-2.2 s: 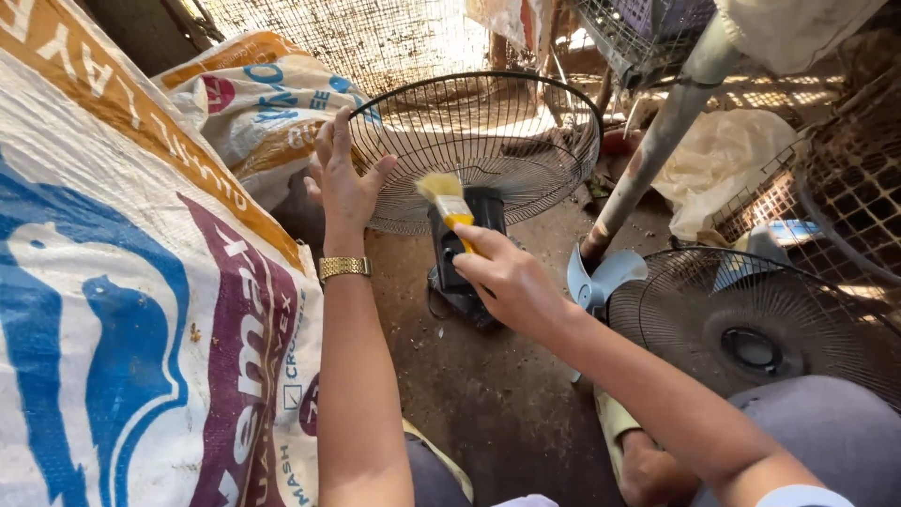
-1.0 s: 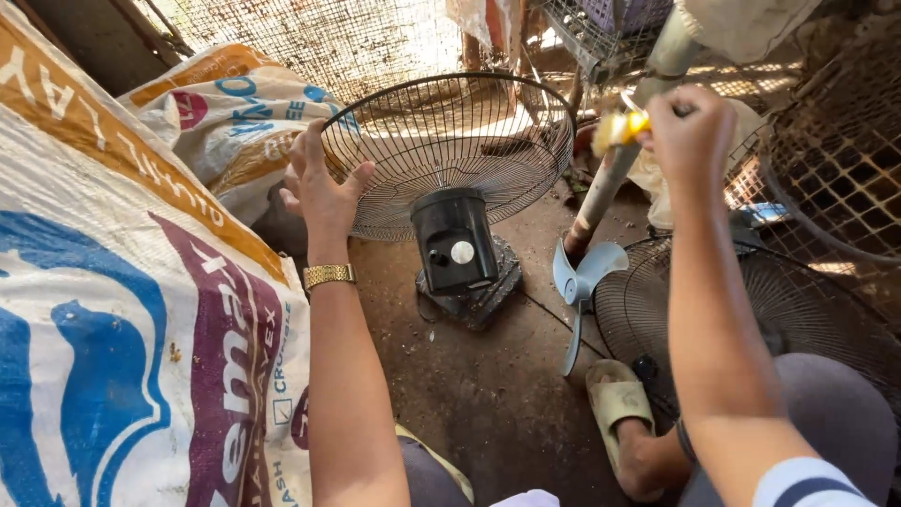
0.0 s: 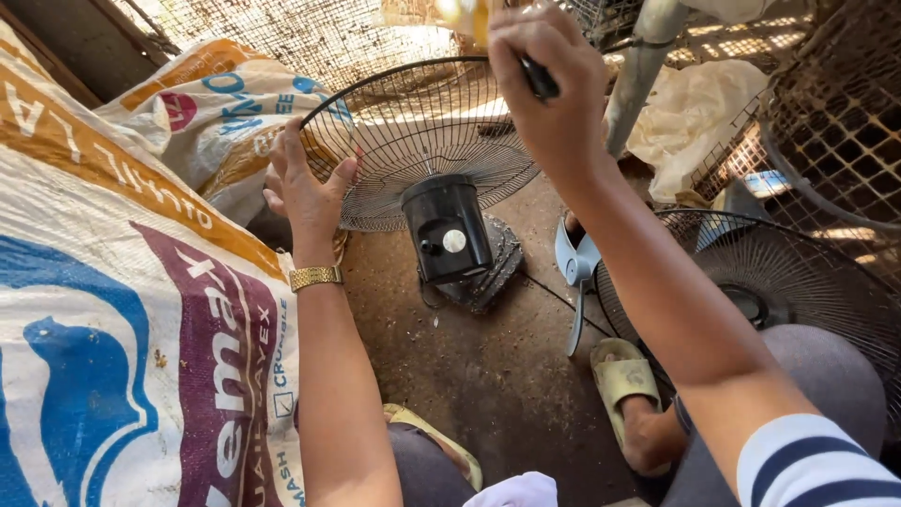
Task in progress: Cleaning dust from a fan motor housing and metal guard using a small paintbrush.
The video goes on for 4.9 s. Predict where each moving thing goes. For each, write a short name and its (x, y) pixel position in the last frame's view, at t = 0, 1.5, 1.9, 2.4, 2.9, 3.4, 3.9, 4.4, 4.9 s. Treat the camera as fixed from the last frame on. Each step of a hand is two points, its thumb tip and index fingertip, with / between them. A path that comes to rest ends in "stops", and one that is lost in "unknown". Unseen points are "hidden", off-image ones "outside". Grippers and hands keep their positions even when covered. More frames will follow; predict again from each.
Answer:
yellow-handled paintbrush: (486, 23) (552, 199) (536, 253) (548, 279) (524, 287) (523, 296) (491, 269) (470, 179) (478, 182)
black fan with rear wire guard: (438, 183) (433, 182) (432, 185) (435, 173) (457, 168) (473, 173) (477, 173) (468, 170) (469, 172)
left hand: (354, 153)/(295, 118) (354, 153)/(293, 118) (356, 161)/(299, 123) (330, 124)/(312, 118) (382, 114)/(350, 132) (369, 155)/(375, 162) (361, 180)/(386, 195) (357, 179)/(379, 194) (363, 178)/(384, 200)
right hand: (493, 39)/(493, 57) (585, 225)/(572, 223) (553, 267)/(538, 279) (544, 296)/(546, 306) (524, 309)/(520, 319) (528, 317)/(529, 321) (514, 308)/(506, 282) (473, 200)/(464, 192) (477, 206)/(473, 188)

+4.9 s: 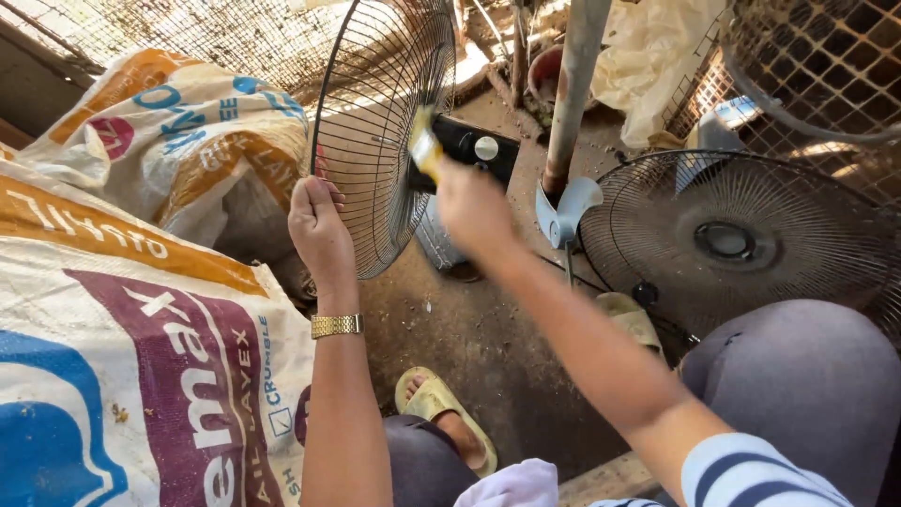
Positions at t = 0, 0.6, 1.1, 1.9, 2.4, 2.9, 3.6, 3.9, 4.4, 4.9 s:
yellow-handled paintbrush: (434, 161) (445, 130) (491, 107) (441, 141) (456, 157) (465, 142) (485, 85) (521, 31) (476, 43) (513, 108)
right hand: (436, 187)/(431, 168) (448, 153)/(442, 136) (502, 149)/(499, 117) (458, 183)/(459, 156) (483, 179)/(477, 167) (490, 159)/(488, 146) (516, 106)/(508, 91) (545, 66)/(527, 47) (503, 69)/(499, 66) (528, 113)/(529, 130)

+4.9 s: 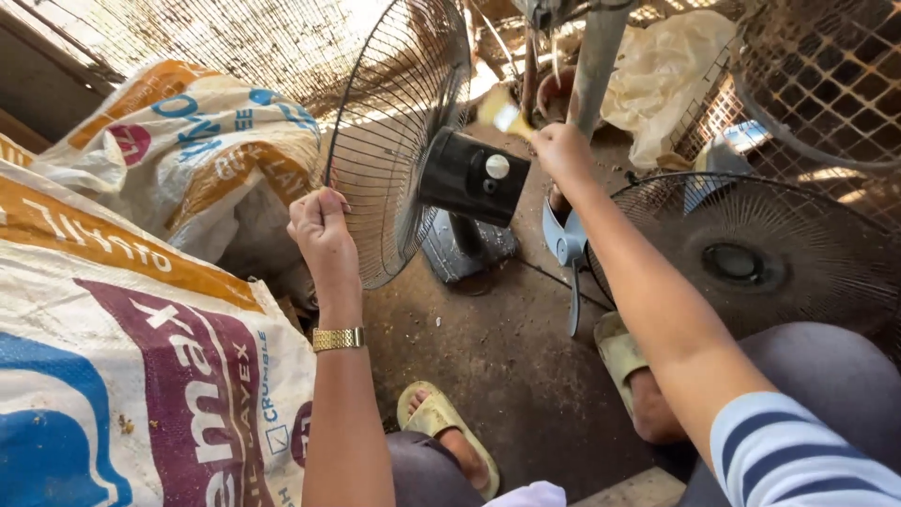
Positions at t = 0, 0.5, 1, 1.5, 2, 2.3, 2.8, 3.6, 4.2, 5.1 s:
yellow-handled paintbrush: (521, 127) (507, 95) (466, 133) (489, 119) (452, 289) (480, 190) (464, 280) (435, 271) (452, 267) (442, 272)
right hand: (536, 132)/(536, 149) (527, 121)/(521, 132) (495, 155)/(500, 160) (522, 138)/(536, 141) (480, 288)/(480, 290) (509, 218)/(495, 198) (478, 304)/(478, 283) (447, 284)/(447, 276) (463, 282)/(457, 291) (456, 285)/(444, 271)

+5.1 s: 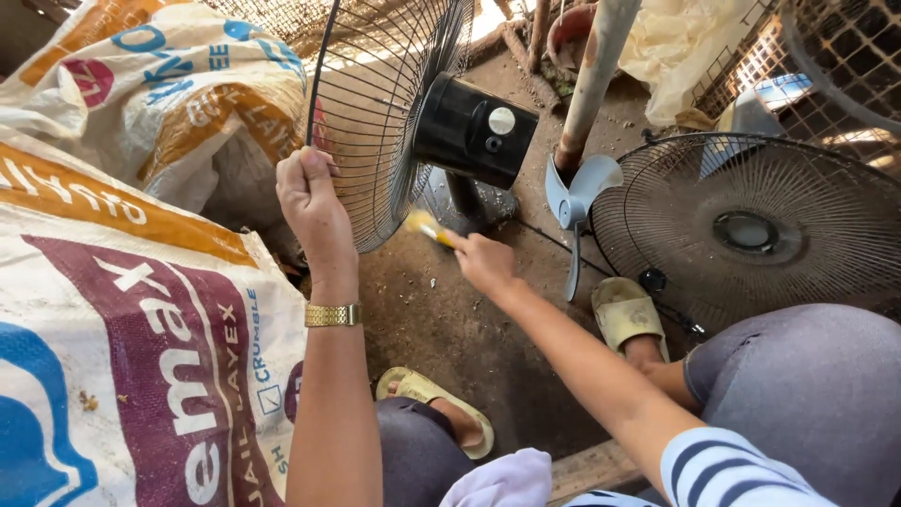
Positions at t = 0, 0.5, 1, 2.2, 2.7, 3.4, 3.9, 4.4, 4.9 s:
yellow-handled paintbrush: (442, 237) (447, 201) (438, 231) (409, 305) (398, 302) (401, 221) (395, 211) (387, 256) (408, 289)
left hand: (304, 149)/(331, 174) (310, 147)/(335, 173) (295, 147)/(324, 172) (302, 150)/(336, 166) (235, 162)/(300, 135) (223, 180)/(282, 160) (225, 177)/(278, 158) (212, 191)/(256, 173) (214, 177)/(262, 147)
right hand: (457, 250)/(444, 235) (466, 228)/(457, 201) (453, 251)/(441, 228) (431, 325)/(416, 303) (422, 327)/(401, 306) (407, 320)/(385, 282) (397, 304)/(374, 264) (413, 286)/(402, 264) (430, 310)/(415, 290)

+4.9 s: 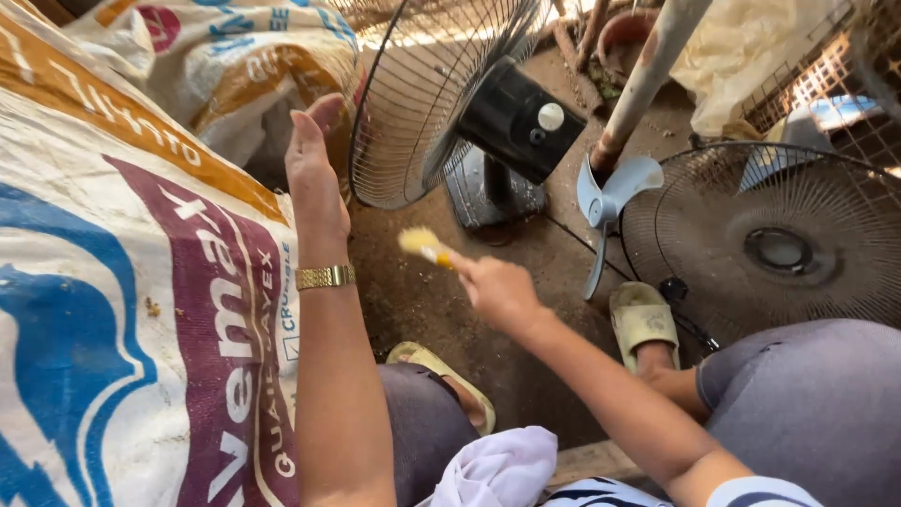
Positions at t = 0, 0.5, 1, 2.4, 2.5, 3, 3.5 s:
yellow-handled paintbrush: (442, 258) (471, 271) (491, 190) (478, 182) (460, 193) (455, 216) (480, 217)
left hand: (294, 112)/(336, 93) (344, 107)/(365, 88) (423, 117)/(374, 76) (426, 113)/(386, 95) (422, 112)/(382, 96) stops
right hand: (461, 280)/(448, 260) (485, 291)/(470, 271) (503, 212)/(500, 190) (490, 203)/(488, 183) (472, 219)/(468, 196) (475, 235)/(469, 214) (497, 230)/(490, 208)

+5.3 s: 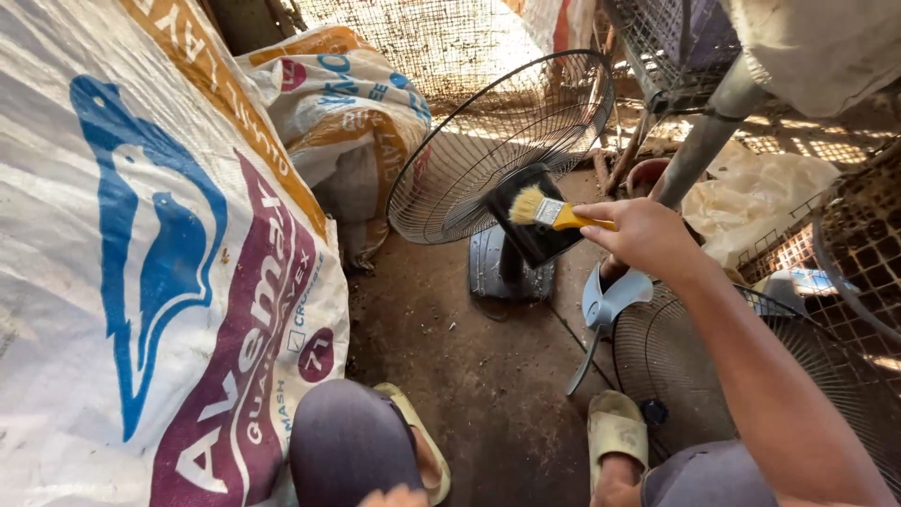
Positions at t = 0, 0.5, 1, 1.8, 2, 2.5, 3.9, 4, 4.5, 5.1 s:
yellow-handled paintbrush: (563, 215) (573, 201) (568, 225) (430, 260) (411, 264) (428, 299) (527, 211) (532, 209) (541, 190) (553, 198)
right hand: (582, 236)/(566, 213) (588, 225)/(576, 207) (587, 246)/(574, 228) (461, 296)/(440, 267) (434, 295)/(420, 264) (452, 322)/(434, 295) (536, 240)/(538, 211) (536, 236)/(536, 208) (542, 219)/(542, 194) (558, 223)/(560, 200)

